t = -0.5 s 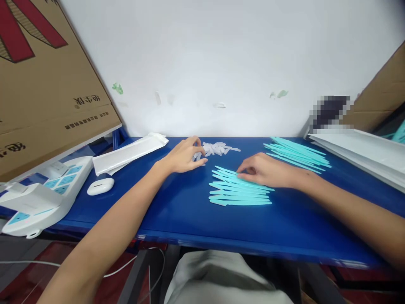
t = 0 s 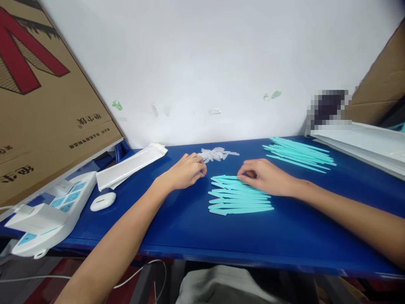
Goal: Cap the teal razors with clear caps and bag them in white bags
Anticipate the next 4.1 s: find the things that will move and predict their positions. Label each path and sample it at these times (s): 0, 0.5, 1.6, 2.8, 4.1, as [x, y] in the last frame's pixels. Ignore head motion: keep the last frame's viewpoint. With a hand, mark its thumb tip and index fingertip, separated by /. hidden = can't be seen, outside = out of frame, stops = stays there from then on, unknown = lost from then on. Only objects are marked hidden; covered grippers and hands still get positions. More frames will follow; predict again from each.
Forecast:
teal razor: [237, 178] [241, 167] stops
clear razor cap: hidden [198, 159] [193, 162] [205, 168] [223, 168]
left hand: [202, 173]/[203, 177] [209, 157]/[211, 156] [198, 163]/[199, 165] [202, 170]/[203, 169] [221, 169]/[222, 170]
right hand: [239, 176]/[241, 181] [240, 168]/[238, 169] [244, 171]/[237, 166] [245, 171]/[239, 171] [242, 170]/[237, 172]

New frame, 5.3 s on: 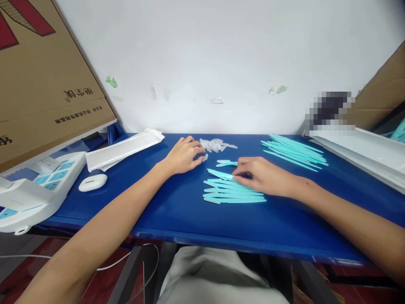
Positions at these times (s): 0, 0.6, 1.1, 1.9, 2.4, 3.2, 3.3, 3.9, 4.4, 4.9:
teal razor: [232, 177] [235, 165] [238, 163] [236, 169] [236, 169] [236, 169] [236, 169] [236, 169] [236, 169] hidden
teal razor: hidden [234, 175] [234, 175] [234, 175] [238, 173] [239, 170] [239, 169] [239, 163] [238, 161] [235, 170]
clear razor cap: [205, 157] [206, 162] [218, 161] hidden hidden hidden hidden hidden hidden hidden
clear razor cap: hidden hidden hidden hidden hidden [206, 161] [204, 162] [214, 161] [217, 160] hidden
left hand: [203, 157]/[204, 156] [202, 160]/[203, 162] [213, 161]/[214, 164] [203, 159]/[213, 157] [208, 162]/[207, 164] [202, 162]/[206, 162] [202, 163]/[203, 164] [210, 162]/[210, 163] [213, 161]/[213, 162] [202, 153]/[206, 149]
right hand: [234, 177]/[233, 180] [239, 167]/[234, 168] [240, 164]/[233, 165] [239, 176]/[237, 179] [240, 175]/[246, 177] [241, 173]/[246, 177] [242, 172]/[246, 175] [246, 166]/[244, 167] [244, 163]/[241, 164] [241, 169]/[239, 170]

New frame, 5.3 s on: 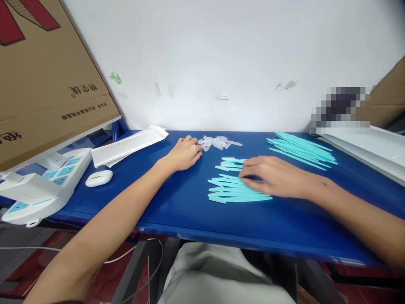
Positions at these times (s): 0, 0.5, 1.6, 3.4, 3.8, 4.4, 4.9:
teal razor: [242, 179] [244, 177] [243, 159] hidden hidden hidden hidden
clear razor cap: hidden [211, 158] [223, 157] hidden hidden hidden hidden
left hand: [201, 153]/[202, 152] [207, 160]/[212, 161] [218, 157]/[219, 159] unknown
right hand: [245, 180]/[242, 183] [246, 178]/[244, 179] [248, 161]/[244, 162] [244, 180]/[242, 182] [243, 188]/[242, 191] [241, 182]/[241, 189] [248, 179]/[246, 186]

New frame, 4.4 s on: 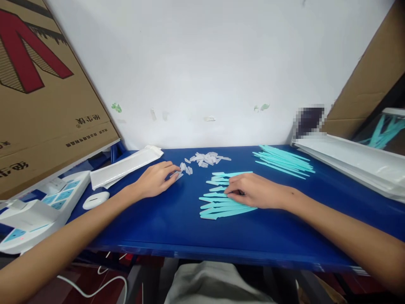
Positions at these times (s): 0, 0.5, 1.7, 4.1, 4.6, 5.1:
teal razor: [230, 189] [230, 188] [229, 178] [232, 174] stops
clear razor cap: hidden [193, 174] [198, 184] [199, 183] [197, 184] [202, 182]
left hand: [178, 175]/[180, 173] [189, 173]/[196, 175] [201, 168]/[207, 167] [197, 186]/[196, 179] [197, 188]/[194, 183] [197, 182]/[200, 183]
right hand: [230, 196]/[230, 202] [236, 192]/[236, 199] [230, 179]/[227, 178] unknown

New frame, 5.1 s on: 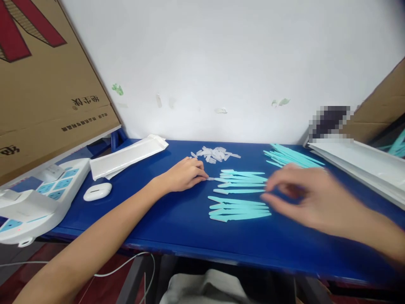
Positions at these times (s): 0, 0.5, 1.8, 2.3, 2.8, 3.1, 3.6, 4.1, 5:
pair of teal razors: [238, 202] [238, 202] [241, 168] [242, 166] [243, 164] [244, 164] [243, 164] [240, 169] [238, 175]
clear razor cap: [211, 179] [210, 177] [215, 168] [214, 165] [215, 164] [216, 164] [219, 167] hidden hidden
left hand: [205, 179]/[208, 180] [203, 178]/[202, 180] [211, 168]/[215, 169] [213, 168]/[212, 162] [214, 167]/[212, 162] [215, 168]/[212, 163] [217, 170]/[215, 165] [202, 160]/[205, 155] [197, 172]/[197, 173]
right hand: [262, 199]/[261, 193] [240, 207]/[250, 211] [250, 172]/[247, 172] [250, 169]/[248, 169] [251, 167]/[249, 168] [253, 166]/[252, 167] [251, 167]/[250, 168] [248, 172]/[248, 175] [242, 178]/[241, 181]

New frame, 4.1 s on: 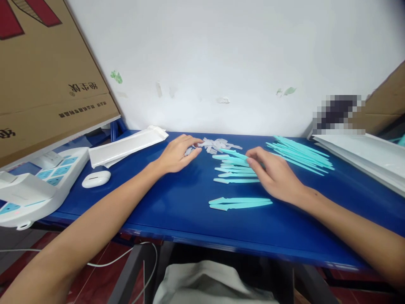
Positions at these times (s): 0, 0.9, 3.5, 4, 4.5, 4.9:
pair of teal razors: [240, 158] [240, 164] stops
left hand: [201, 149]/[205, 144] [197, 162]/[196, 163] unknown
right hand: [249, 160]/[249, 164] [243, 166]/[241, 170] stops

